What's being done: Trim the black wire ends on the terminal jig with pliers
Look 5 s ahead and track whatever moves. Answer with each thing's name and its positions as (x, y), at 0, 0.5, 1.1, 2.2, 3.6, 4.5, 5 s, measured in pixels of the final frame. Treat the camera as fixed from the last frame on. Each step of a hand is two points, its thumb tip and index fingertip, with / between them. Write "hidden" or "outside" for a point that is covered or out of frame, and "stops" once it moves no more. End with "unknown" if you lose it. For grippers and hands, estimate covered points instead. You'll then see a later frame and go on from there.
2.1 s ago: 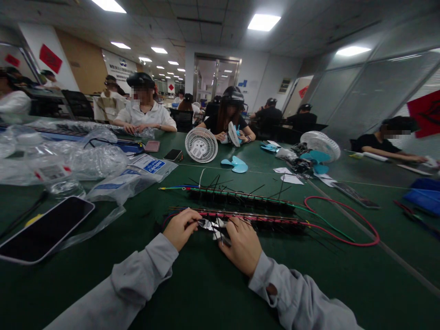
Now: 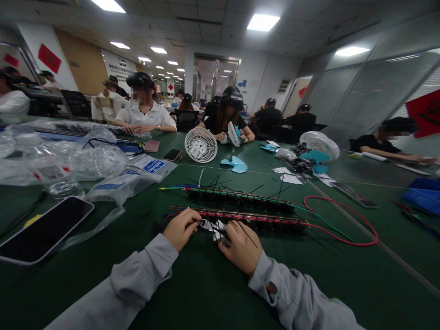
right hand: (223, 239)/(226, 234) (223, 239)/(225, 228) (223, 238)/(225, 228) (222, 237)/(224, 228) (221, 240)/(224, 226) stops

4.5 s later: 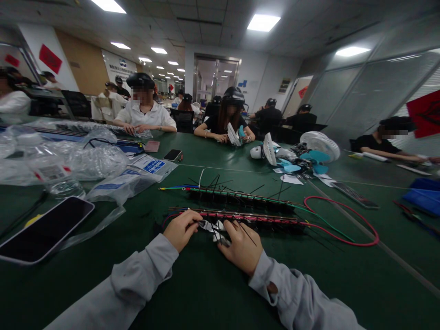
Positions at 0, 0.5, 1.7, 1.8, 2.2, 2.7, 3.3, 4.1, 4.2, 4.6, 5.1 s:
right hand: (222, 240)/(224, 225) (221, 239)/(224, 222) (223, 238)/(226, 228) (223, 238)/(226, 228) (223, 237)/(226, 228) (222, 238)/(226, 225) (222, 238)/(223, 222) (222, 238)/(223, 222) (223, 238)/(224, 225) (222, 238)/(227, 235) (223, 238)/(226, 234)

